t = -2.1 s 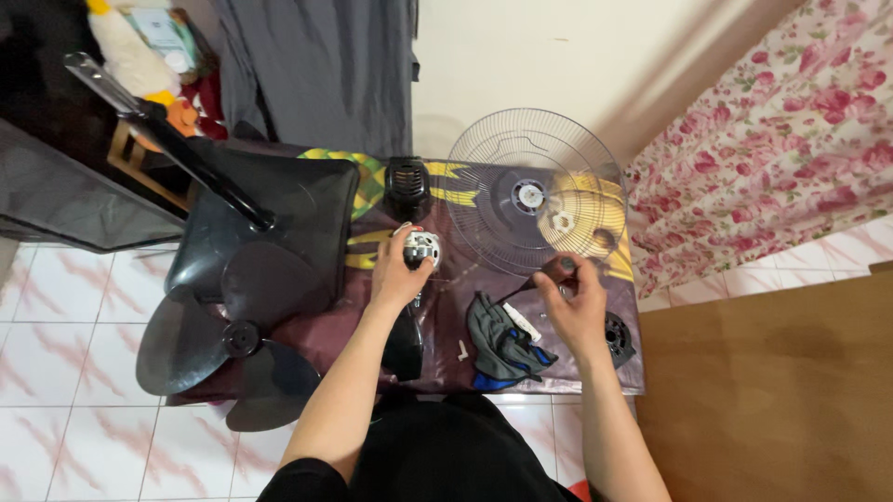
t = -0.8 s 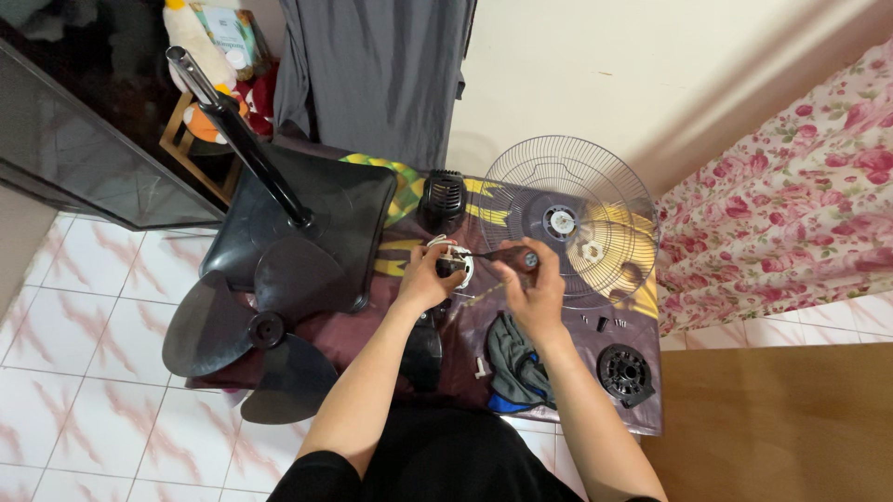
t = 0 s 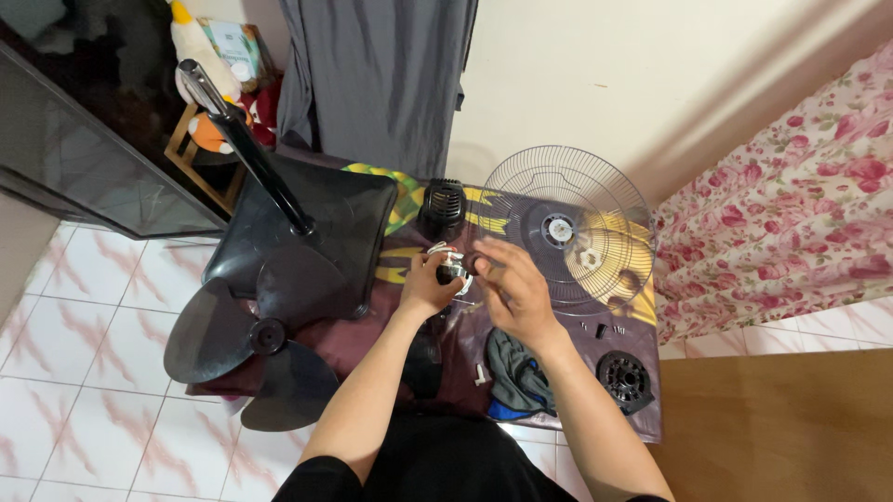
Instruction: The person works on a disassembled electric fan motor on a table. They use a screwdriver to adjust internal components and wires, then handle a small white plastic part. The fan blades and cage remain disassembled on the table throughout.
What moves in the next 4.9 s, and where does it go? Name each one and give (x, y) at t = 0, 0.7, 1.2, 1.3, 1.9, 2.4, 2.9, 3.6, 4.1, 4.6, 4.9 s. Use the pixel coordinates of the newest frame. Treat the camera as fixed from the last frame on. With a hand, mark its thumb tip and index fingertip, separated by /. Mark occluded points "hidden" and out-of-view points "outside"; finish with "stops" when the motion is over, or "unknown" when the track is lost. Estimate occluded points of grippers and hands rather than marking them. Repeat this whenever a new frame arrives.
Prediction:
right hand: (480, 277)/(484, 270) (489, 270)/(497, 260) (478, 268)/(490, 256) (475, 270)/(490, 255) (480, 267)/(487, 257) (472, 265)/(491, 256) stops

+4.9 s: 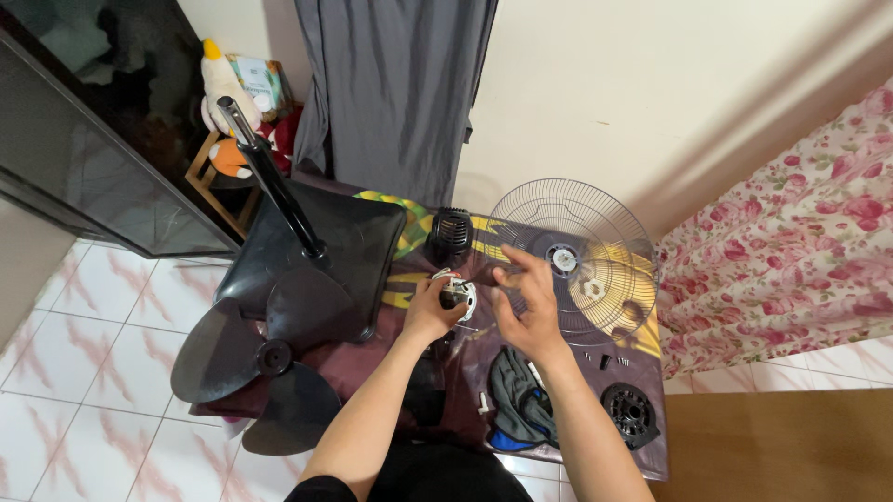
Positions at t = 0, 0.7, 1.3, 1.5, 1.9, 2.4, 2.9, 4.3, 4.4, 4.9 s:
dark red-handled screwdriver: (490, 278) (491, 278) (488, 279) (491, 280) (490, 279) (484, 277) (487, 275) (536, 318) (527, 344) (500, 357)
left hand: (464, 309)/(455, 277) (465, 309)/(457, 277) (466, 308)/(457, 277) (466, 308)/(457, 277) (466, 308)/(456, 277) (467, 308)/(456, 276) (465, 309)/(456, 277) (466, 310)/(452, 279) (468, 311)/(449, 278) (464, 328)/(444, 281)
right hand: (497, 292)/(503, 282) (481, 287)/(502, 279) (487, 291)/(498, 287) (488, 292)/(499, 286) (485, 291)/(499, 283) (476, 293)/(493, 282) (480, 286)/(500, 284) (534, 335)/(552, 326) (517, 352)/(535, 350) (492, 375)/(504, 370)

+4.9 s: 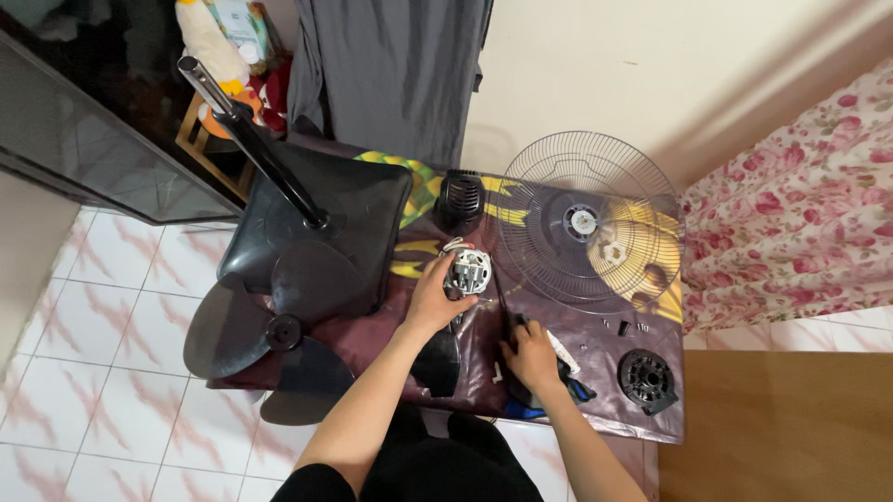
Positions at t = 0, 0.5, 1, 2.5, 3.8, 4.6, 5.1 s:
dark red-handled screwdriver: (511, 332) (490, 332) (490, 332) (490, 332) (490, 332) (490, 332) hidden
left hand: (473, 301)/(452, 253) (461, 297)/(462, 253) (465, 291)/(453, 262) (447, 295)/(442, 271) (451, 302)/(442, 275) (476, 280)/(459, 259) (474, 279)/(460, 258)
right hand: (504, 345)/(515, 339) (488, 292)/(491, 259) (491, 290)/(495, 269) (483, 295)/(497, 273) (488, 295)/(498, 274) (504, 304)/(506, 298) (472, 302)/(474, 298)

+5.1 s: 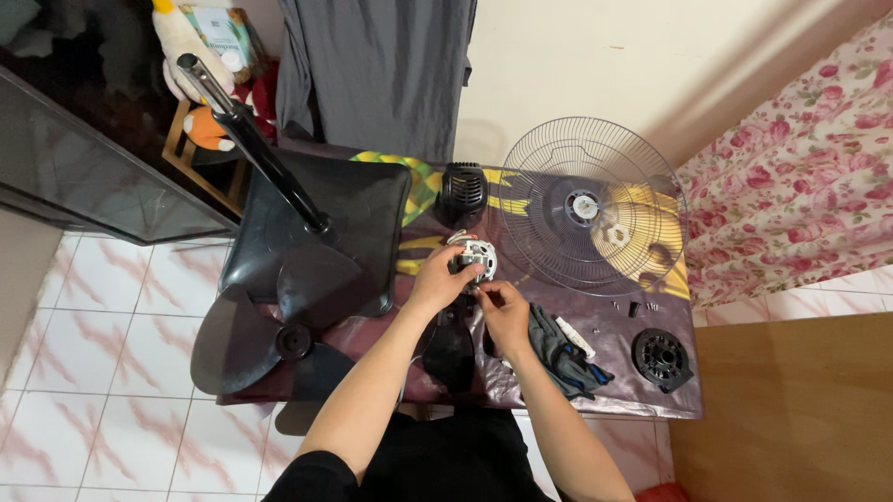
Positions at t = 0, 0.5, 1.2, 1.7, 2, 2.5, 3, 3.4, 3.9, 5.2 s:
left hand: (482, 269)/(465, 250) (475, 266)/(463, 253) (474, 273)/(454, 245) (473, 270)/(448, 247) (468, 271)/(447, 249) (482, 274)/(463, 251) (490, 277)/(469, 251) (492, 271)/(474, 242) (488, 275)/(474, 248) (487, 271)/(497, 228)
right hand: (480, 293)/(482, 288) (482, 293)/(480, 288) (476, 295)/(480, 290) (479, 292)/(485, 289) (480, 293)/(485, 287) (476, 297)/(476, 289) (485, 298)/(485, 290) (485, 297)/(486, 287) (491, 292)/(493, 284) (494, 273)/(496, 267)

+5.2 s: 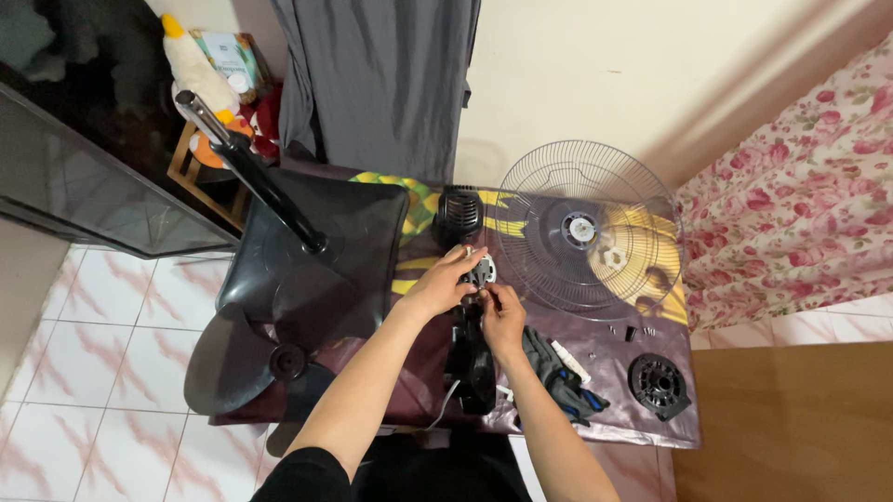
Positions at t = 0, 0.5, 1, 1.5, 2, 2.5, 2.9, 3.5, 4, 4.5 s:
left hand: (474, 290)/(485, 246) (473, 270)/(478, 237) (472, 264)/(477, 230) (474, 266)/(480, 232) (476, 270)/(481, 232) (480, 276)/(479, 238) (478, 283)/(478, 245) (481, 297)/(484, 261) (477, 311)/(481, 277) (478, 309)/(480, 272)
right hand: (483, 291)/(485, 285) (485, 278)/(484, 274) (483, 275)/(485, 269) (486, 279)/(488, 277) (486, 277)/(488, 277) (490, 278)/(490, 279) (486, 325)/(491, 321) (474, 347)/(475, 338) (521, 344)/(520, 344) (593, 347)/(590, 347)

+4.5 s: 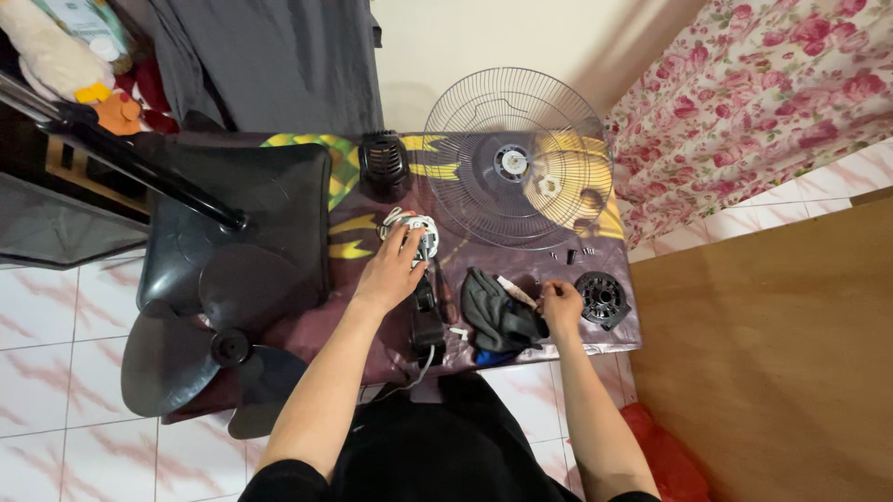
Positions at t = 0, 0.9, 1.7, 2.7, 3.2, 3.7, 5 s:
small metal screw: hidden hidden hidden (550, 254) (522, 281) (446, 265) (435, 261)
right hand: (544, 280)/(542, 281) (551, 285)/(549, 282) (546, 290)/(545, 274) (551, 257)/(553, 252) (524, 281)/(524, 279) (448, 268)/(446, 266) (437, 263)/(437, 259)

